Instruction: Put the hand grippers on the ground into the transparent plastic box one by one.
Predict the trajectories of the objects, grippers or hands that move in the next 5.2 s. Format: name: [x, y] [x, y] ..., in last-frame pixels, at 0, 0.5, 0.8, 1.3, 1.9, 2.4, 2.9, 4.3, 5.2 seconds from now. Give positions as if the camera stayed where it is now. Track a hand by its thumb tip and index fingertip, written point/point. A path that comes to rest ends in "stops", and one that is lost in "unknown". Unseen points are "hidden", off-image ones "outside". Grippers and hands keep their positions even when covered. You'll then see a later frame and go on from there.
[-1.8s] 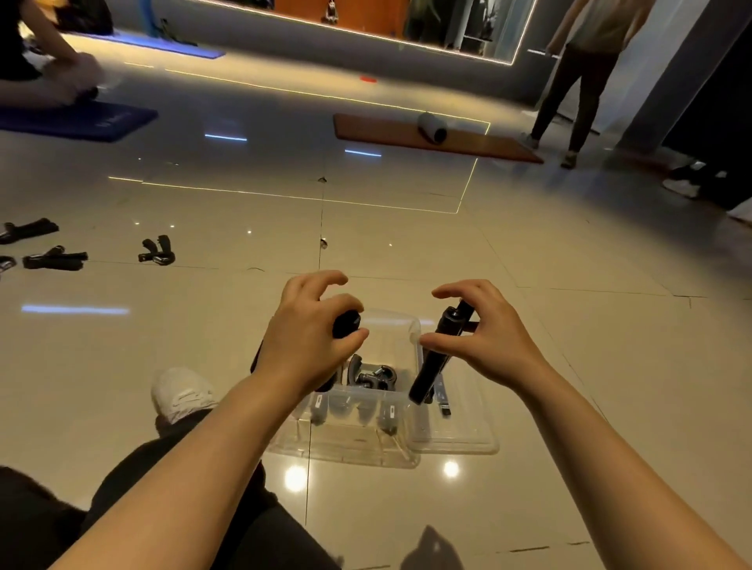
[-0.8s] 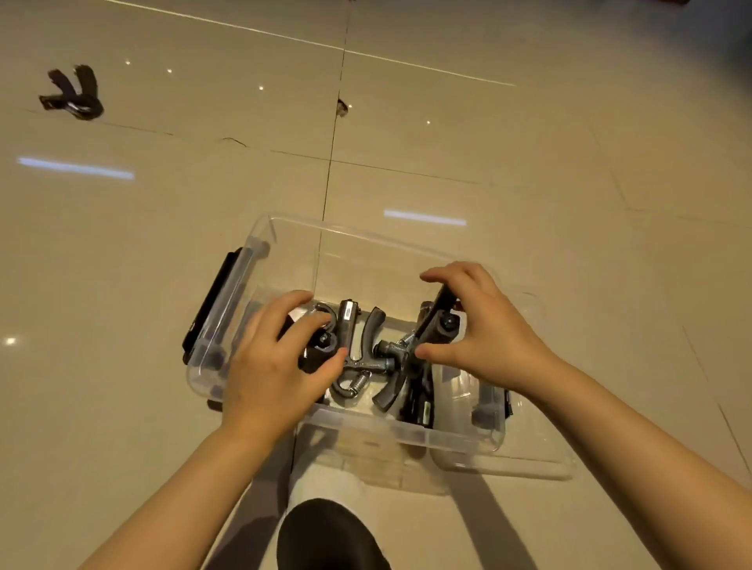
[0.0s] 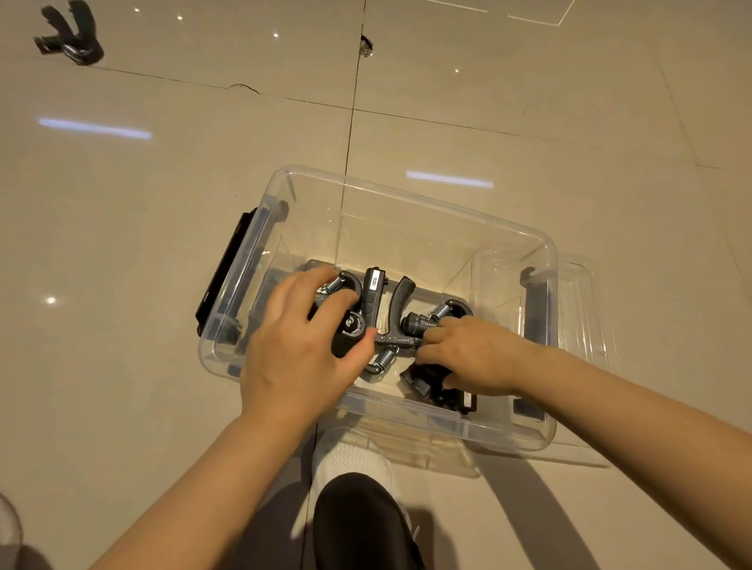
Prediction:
black hand gripper: [338, 323] [343, 326] [346, 324] [333, 319] [333, 302] [333, 303] [346, 301] [341, 290] hidden
left hand: [369, 328]/[351, 299] [371, 328]/[354, 287] [378, 327]/[353, 270] [360, 310]/[335, 267] [344, 315]/[338, 284] [343, 313]/[337, 286] [342, 316]/[339, 292] [343, 314]/[345, 292] unknown
right hand: [440, 371]/[407, 352] [420, 360]/[400, 351] [393, 357]/[380, 316] [377, 311]/[374, 281] [353, 287]/[395, 281] [384, 349]/[370, 278] [403, 337]/[379, 273] [440, 353]/[441, 302] unknown

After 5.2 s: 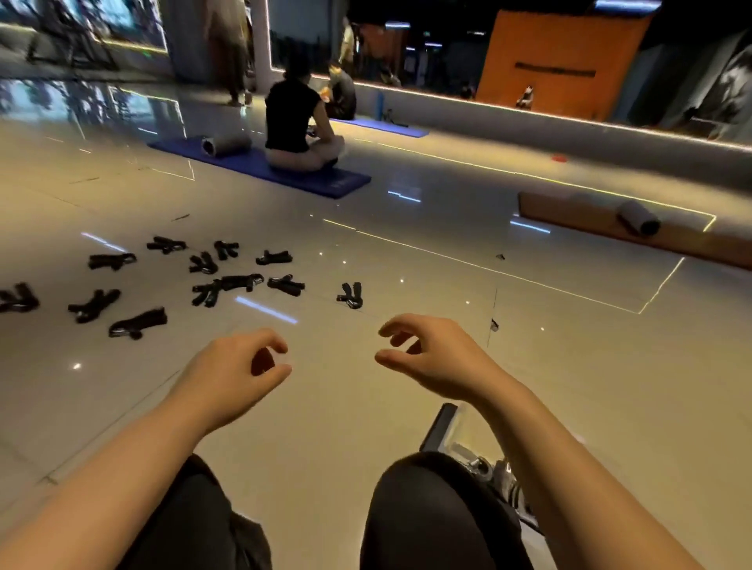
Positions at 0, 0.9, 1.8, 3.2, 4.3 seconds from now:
black hand gripper: [350, 296] [350, 296] [350, 296] [351, 301] [339, 266]
black hand gripper: [286, 284] [286, 284] [286, 284] [283, 282] [295, 240]
left hand: [296, 357]/[297, 340] [258, 286]/[260, 269] [295, 202]/[297, 196] [290, 300]/[305, 288] [304, 244]/[300, 243]
right hand: [373, 350]/[375, 326] [321, 286]/[328, 275] [326, 224]/[333, 223] [336, 286]/[346, 283] [328, 258]/[333, 244]

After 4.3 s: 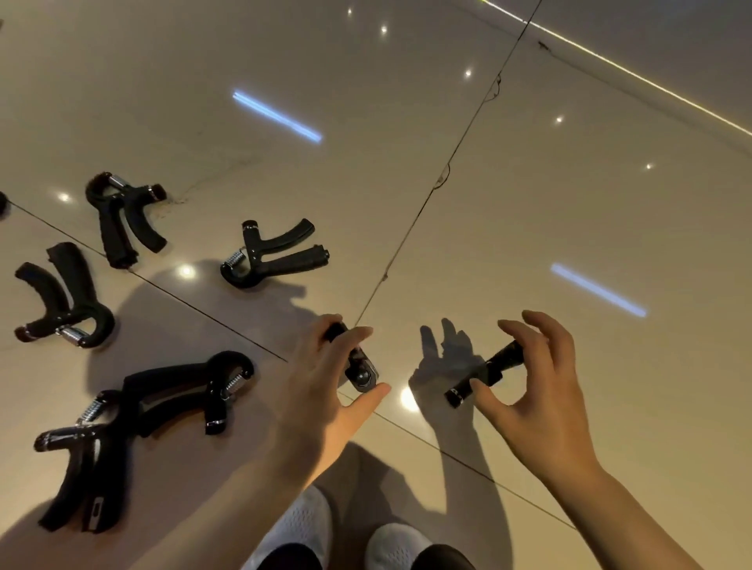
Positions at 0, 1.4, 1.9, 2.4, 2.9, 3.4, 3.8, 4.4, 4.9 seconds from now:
black hand gripper: [491, 370] [446, 344] [515, 406] hidden hidden hidden hidden hidden hidden
black hand gripper: [351, 358] [350, 363] [389, 445] hidden hidden hidden hidden hidden hidden
left hand: [387, 363]/[366, 323] [393, 405]/[407, 375] [440, 454]/[444, 393] unknown
right hand: [471, 383]/[496, 326] [446, 327]/[455, 316] [508, 404]/[526, 375] unknown

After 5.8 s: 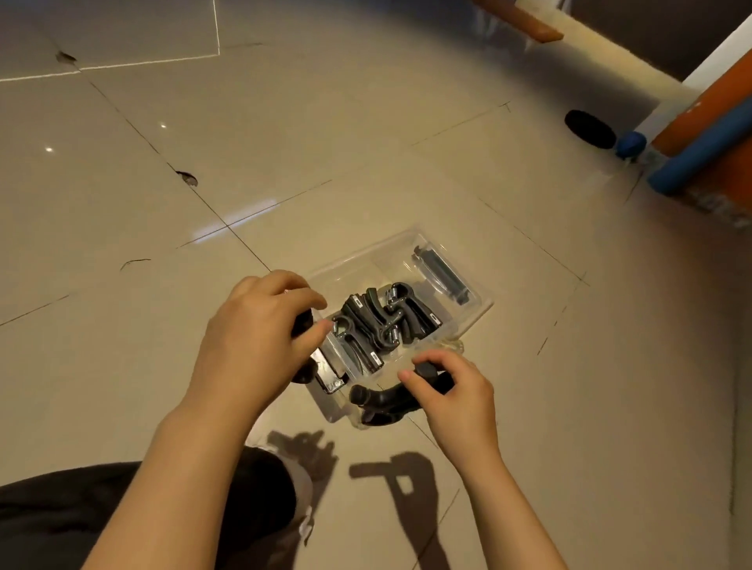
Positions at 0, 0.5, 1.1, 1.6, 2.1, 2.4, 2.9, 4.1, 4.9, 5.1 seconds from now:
black hand gripper: [397, 397] [405, 313] [406, 304] [362, 330] [350, 334] [346, 340] [348, 346] [366, 334] stops
black hand gripper: [302, 343] [261, 309] [365, 280] [353, 265] [348, 288] [347, 290] [348, 297] [437, 258] [409, 309] [411, 309]
left hand: [328, 320]/[322, 304] [286, 325]/[279, 306] [363, 250]/[347, 244] [361, 256]/[350, 253] [349, 267]/[337, 266] [345, 267]/[331, 265] [342, 274]/[329, 273] [455, 312]/[446, 250] [426, 344]/[366, 323] [412, 345]/[359, 321]
right hand: [402, 371]/[409, 364] [394, 296]/[399, 288] [399, 289]/[395, 281] [356, 324]/[348, 314] [359, 342]/[346, 334] [364, 348]/[344, 348] [367, 357]/[353, 357] [423, 243]/[409, 226] [405, 301]/[392, 291] [401, 303]/[394, 291]

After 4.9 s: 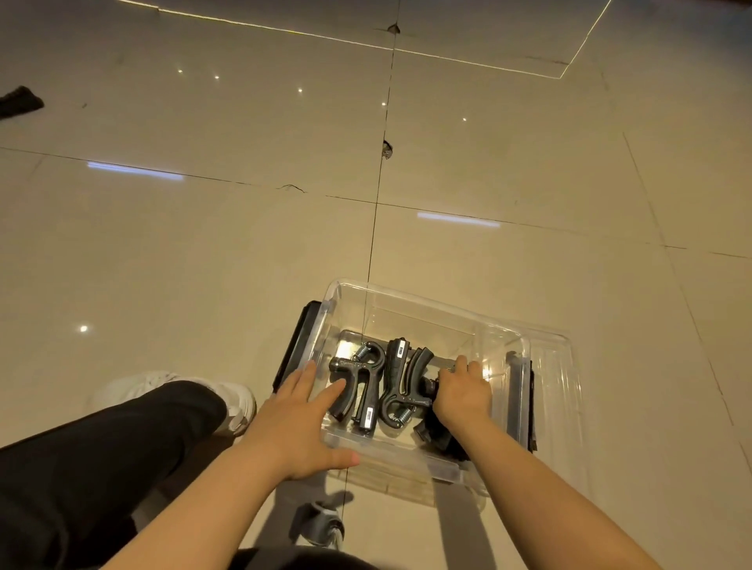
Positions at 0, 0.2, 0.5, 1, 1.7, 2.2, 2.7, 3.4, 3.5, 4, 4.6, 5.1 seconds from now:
black hand gripper: [444, 405] [447, 408] [448, 408] [451, 411] [500, 539] hidden hidden hidden hidden hidden hidden hidden
left hand: [364, 454]/[345, 369] [359, 439]/[345, 362] [358, 441]/[346, 374] [343, 437]/[343, 376] [331, 375]/[349, 344] unknown
right hand: [445, 394]/[447, 371] [440, 390]/[449, 372] [436, 391]/[443, 375] [440, 401]/[443, 388] [446, 366]/[436, 370] outside outside outside outside outside outside outside

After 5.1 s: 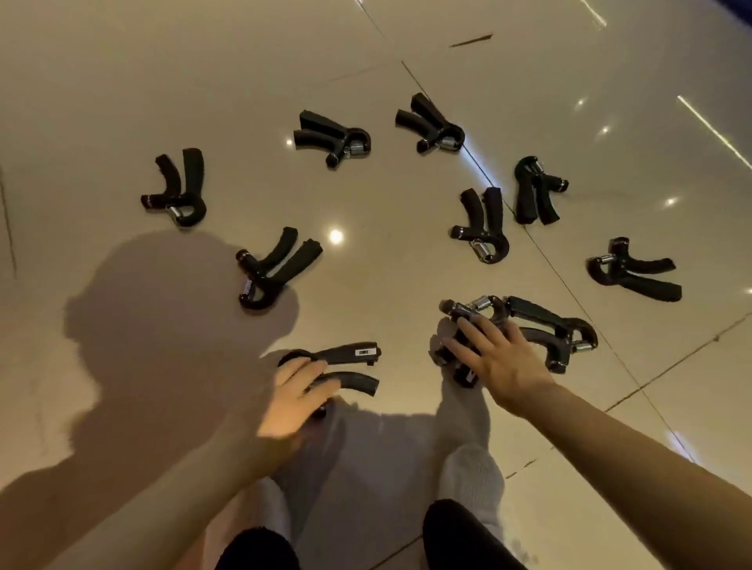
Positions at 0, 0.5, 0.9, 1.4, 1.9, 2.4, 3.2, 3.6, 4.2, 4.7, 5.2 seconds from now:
black hand gripper: [329, 370] [325, 374] [315, 383] [321, 381] [329, 381] [311, 381] [333, 371] [325, 365] [359, 413] hidden hidden
black hand gripper: [468, 333] [462, 333] [412, 340] [433, 353] [426, 364] [417, 366] [423, 362] [412, 362] [516, 439] hidden hidden
left hand: [330, 390]/[333, 381] [315, 424]/[329, 379] [310, 433]/[329, 382] [322, 424]/[376, 381] [320, 392]/[372, 375] [356, 415]/[366, 375] [337, 382]/[362, 356] [357, 382]/[354, 370] [392, 430]/[398, 391] unknown
right hand: [478, 370]/[444, 328] [458, 378]/[412, 346] [401, 370]/[393, 289] [432, 380]/[448, 303] [414, 389]/[443, 317] [399, 393]/[428, 320] [408, 386]/[441, 317] [381, 384]/[428, 311] [497, 524]/[573, 389] unknown

